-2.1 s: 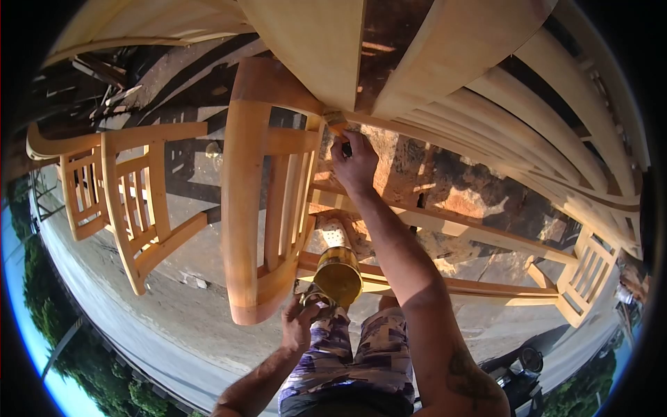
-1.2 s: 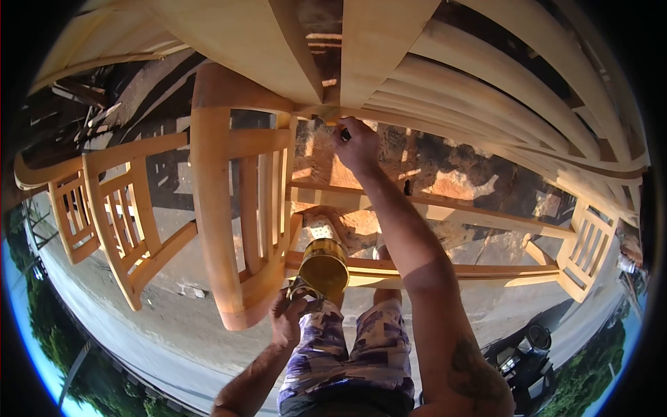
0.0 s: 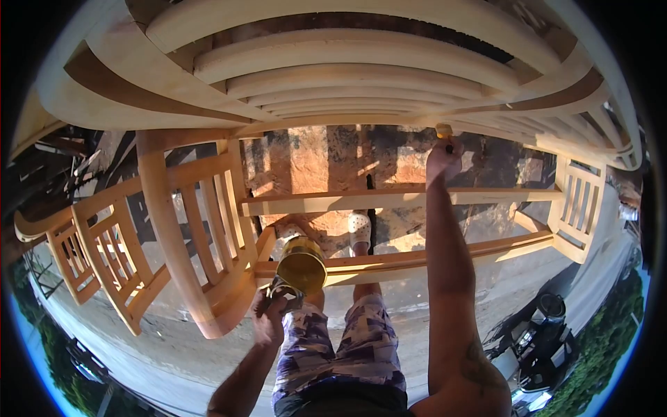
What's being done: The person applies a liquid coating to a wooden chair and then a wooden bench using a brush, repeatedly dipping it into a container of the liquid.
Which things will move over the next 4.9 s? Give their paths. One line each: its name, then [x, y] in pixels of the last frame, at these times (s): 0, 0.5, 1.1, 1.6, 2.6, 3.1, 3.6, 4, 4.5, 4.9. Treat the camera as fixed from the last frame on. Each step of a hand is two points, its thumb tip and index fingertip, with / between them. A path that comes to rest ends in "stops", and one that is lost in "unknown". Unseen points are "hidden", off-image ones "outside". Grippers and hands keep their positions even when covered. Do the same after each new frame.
yellow paintbrush with black grip: [444, 133] [400, 130] [385, 127] [470, 134] [418, 133] [469, 211] [406, 284] [475, 284] [536, 235] [508, 169]
yellow varnish can with handle: [300, 267] [323, 264] [345, 260] [361, 255] [369, 260] [360, 267] [390, 264] [418, 259] [475, 238] [475, 237]
left hand: [281, 301]/[281, 287] [303, 298]/[302, 283] [325, 293]/[324, 280] [341, 289]/[337, 274] [348, 295]/[344, 278] [338, 300]/[337, 283] [364, 298]/[364, 283] [394, 290]/[391, 274] [462, 267]/[460, 254] [467, 268]/[462, 252]
right hand: [440, 137]/[443, 137] [406, 137]/[408, 133] [400, 132]/[402, 129] [466, 141]/[470, 141] [425, 142]/[429, 138] [486, 220]/[486, 211] [409, 294]/[411, 284] [486, 294]/[495, 286] [551, 239]/[550, 233] [515, 179]/[513, 175]

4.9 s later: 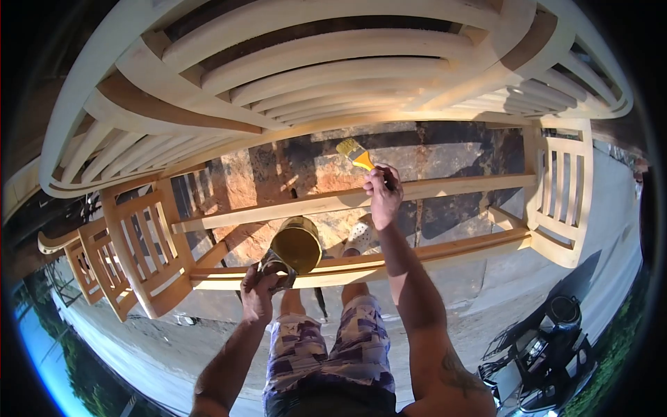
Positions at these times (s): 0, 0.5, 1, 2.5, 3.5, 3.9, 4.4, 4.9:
yellow paintbrush with black grip: [362, 160] [467, 126] [331, 132] [432, 129] [367, 128] [275, 146] [180, 177] [177, 193]
yellow varnish can with handle: [295, 247] [306, 246] [309, 247] [340, 245] [310, 262] [260, 285] [203, 299] [212, 296]
left hand: [273, 279]/[272, 262] [283, 277]/[280, 262] [286, 278]/[283, 262] [314, 274]/[306, 257] [288, 292]/[290, 280] [247, 311]/[250, 301] [201, 321]/[201, 314] [209, 318]/[210, 313]
right hand: [376, 170]/[377, 165] [466, 132]/[467, 130] [336, 136]/[342, 132] [443, 135]/[445, 132] [364, 134]/[371, 129] [273, 152]/[279, 146] [178, 182]/[182, 175] [180, 190]/[182, 187]

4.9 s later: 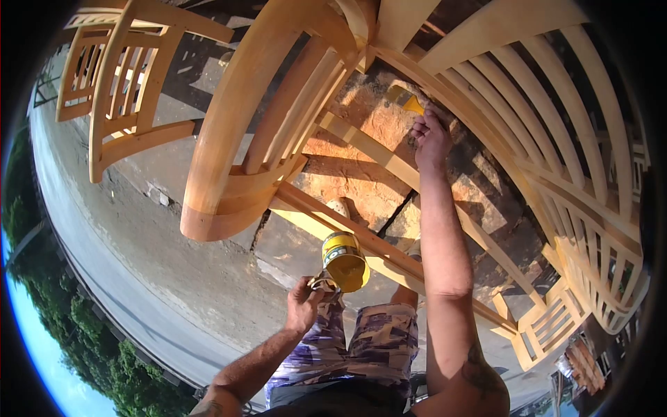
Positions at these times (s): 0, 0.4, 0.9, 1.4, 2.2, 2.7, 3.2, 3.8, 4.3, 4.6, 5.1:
yellow paintbrush with black grip: [413, 104] [407, 157] [361, 143] [326, 196] [323, 185] [315, 200] [301, 203] [255, 209] [246, 210] [251, 215] [291, 201]
yellow varnish can with handle: [344, 263] [349, 253] [345, 265] [338, 263] [336, 274] [336, 276] [336, 281] [329, 283] [326, 288] [330, 280] [334, 271]
left hand: [321, 290]/[322, 282] [325, 282]/[327, 270] [323, 293]/[324, 282] [315, 291]/[316, 278] [313, 299]/[314, 288] [313, 302]/[314, 291] [314, 303]/[315, 292] [310, 301]/[310, 290] stops
right hand: [430, 111]/[429, 109] [423, 166]/[422, 162] [369, 152]/[370, 146] [335, 198]/[334, 195] [330, 188]/[329, 187] [318, 198]/[319, 200] [301, 209]/[304, 207] [282, 203]/[276, 204] [268, 200]/[264, 206] [281, 201]/[276, 205] [309, 190]/[308, 197]

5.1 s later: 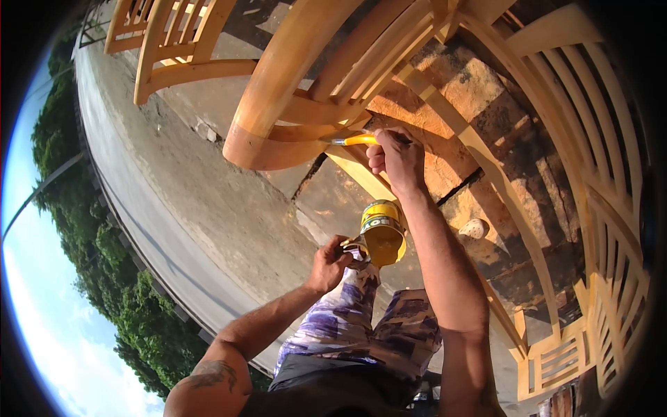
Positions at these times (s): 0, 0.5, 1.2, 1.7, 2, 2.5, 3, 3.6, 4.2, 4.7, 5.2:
yellow paintbrush with black grip: [356, 140] [391, 233] [420, 241] [443, 221] [373, 154] [350, 136] [307, 143] [303, 142] [307, 135] [343, 146] [363, 140]
yellow varnish can with handle: [381, 234] [381, 216] [378, 209] [369, 207] [365, 219] [357, 221] [355, 223] [355, 223] [358, 222] stops
left hand: [349, 256]/[353, 244] [350, 243]/[354, 227] [346, 237]/[350, 220] [336, 236]/[339, 218] [334, 246]/[337, 232] [328, 248]/[331, 234] [326, 248]/[329, 234] [326, 248]/[329, 235] [328, 248]/[331, 234] stops
right hand: [380, 133]/[377, 141] [402, 253]/[399, 237] [431, 256]/[436, 244] [469, 236]/[469, 224] [382, 167]/[386, 154] [354, 144]/[359, 134] [318, 156]/[320, 140] [324, 157]/[322, 139] [332, 154]/[324, 138] [373, 158]/[362, 146] [380, 154]/[374, 142]

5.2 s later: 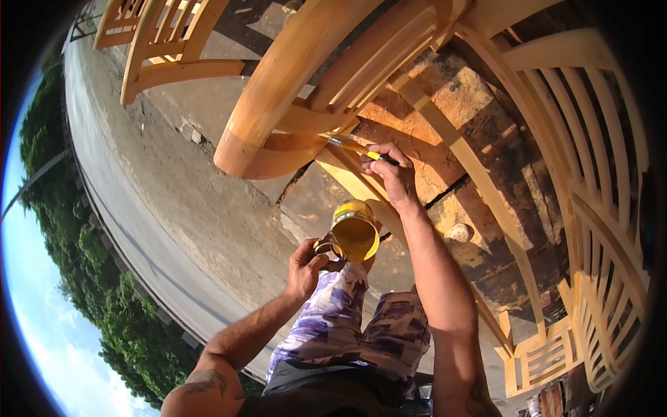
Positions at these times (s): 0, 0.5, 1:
yellow paintbrush with black grip: [356, 149] [340, 144] [343, 155]
right hand: [373, 164]/[367, 152] [348, 155]/[348, 148] [350, 162]/[352, 152]

